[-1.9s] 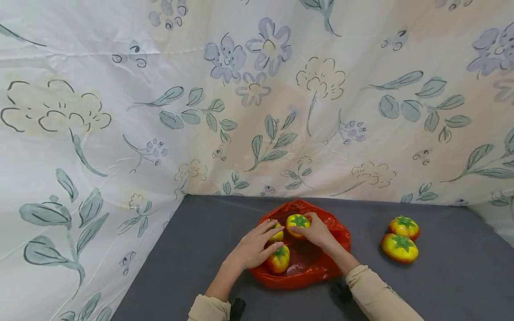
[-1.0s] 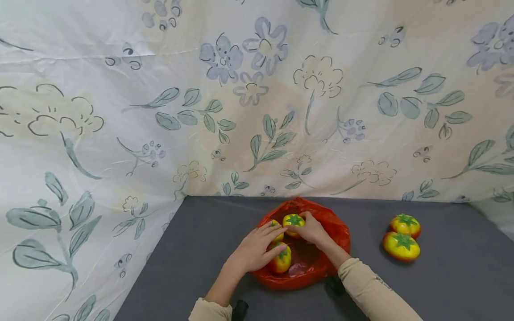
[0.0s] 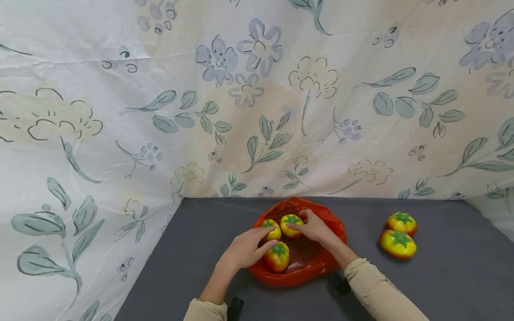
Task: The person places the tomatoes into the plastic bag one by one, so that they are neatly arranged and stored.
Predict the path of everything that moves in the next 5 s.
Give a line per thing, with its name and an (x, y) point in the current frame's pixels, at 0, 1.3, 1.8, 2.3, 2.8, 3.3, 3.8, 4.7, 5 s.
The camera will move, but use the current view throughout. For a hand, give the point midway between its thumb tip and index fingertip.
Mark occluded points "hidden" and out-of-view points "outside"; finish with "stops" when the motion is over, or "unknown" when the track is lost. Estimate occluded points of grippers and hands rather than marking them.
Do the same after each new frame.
yellow-red tomato: (402, 224) (402, 224) (402, 224) (402, 224) (402, 224) (402, 224) (403, 224) (405, 208) (397, 199)
right hand: (296, 221) (329, 202) (379, 194) (417, 193) (427, 201) (428, 213) (414, 217) (415, 206) (406, 195)

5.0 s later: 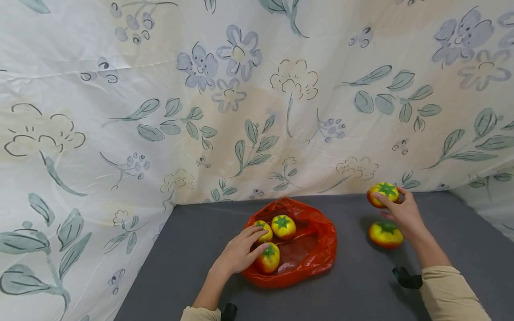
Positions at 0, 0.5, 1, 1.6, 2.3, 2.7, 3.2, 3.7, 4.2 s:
yellow-red tomato: (383, 195) (368, 192) (352, 191) (345, 194) (339, 196) (332, 201) (311, 215) (305, 221) (299, 229)
right hand: (393, 191) (376, 186) (359, 186) (349, 190) (344, 191) (338, 196) (314, 211) (307, 219) (300, 226)

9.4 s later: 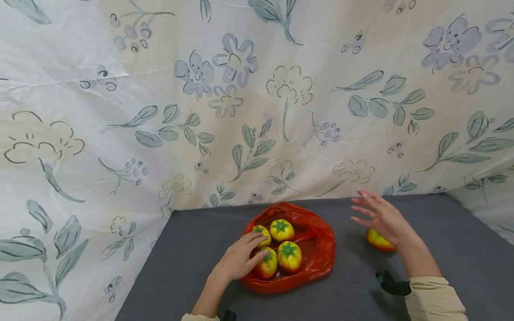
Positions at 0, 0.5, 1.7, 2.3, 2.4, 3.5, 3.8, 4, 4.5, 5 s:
right hand: (362, 193) (373, 192) (391, 196) (397, 202) (398, 202) (396, 212) (394, 215) (391, 217) (385, 222) (375, 227)

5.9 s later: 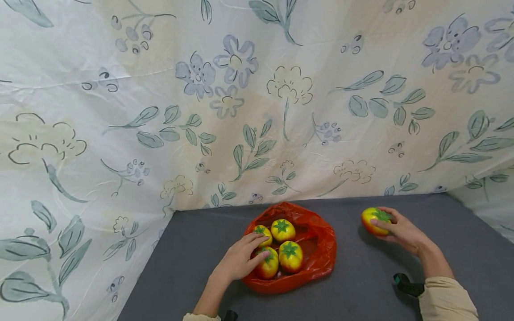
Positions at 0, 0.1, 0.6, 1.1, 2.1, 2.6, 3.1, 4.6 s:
yellow-red tomato: (377, 221) (377, 220) (381, 207) (370, 201) (344, 205) (335, 209) (327, 214) (307, 228)
right hand: (378, 216) (379, 213) (385, 198) (374, 193) (346, 198) (337, 202) (326, 207) (306, 223)

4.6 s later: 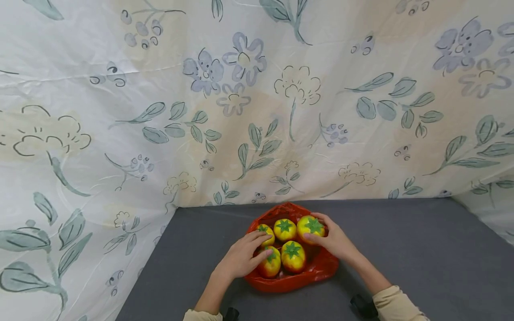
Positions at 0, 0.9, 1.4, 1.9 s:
yellow-red tomato: (311, 229) (309, 234) (307, 239) (307, 240)
right hand: (310, 225) (307, 230) (306, 235) (306, 236)

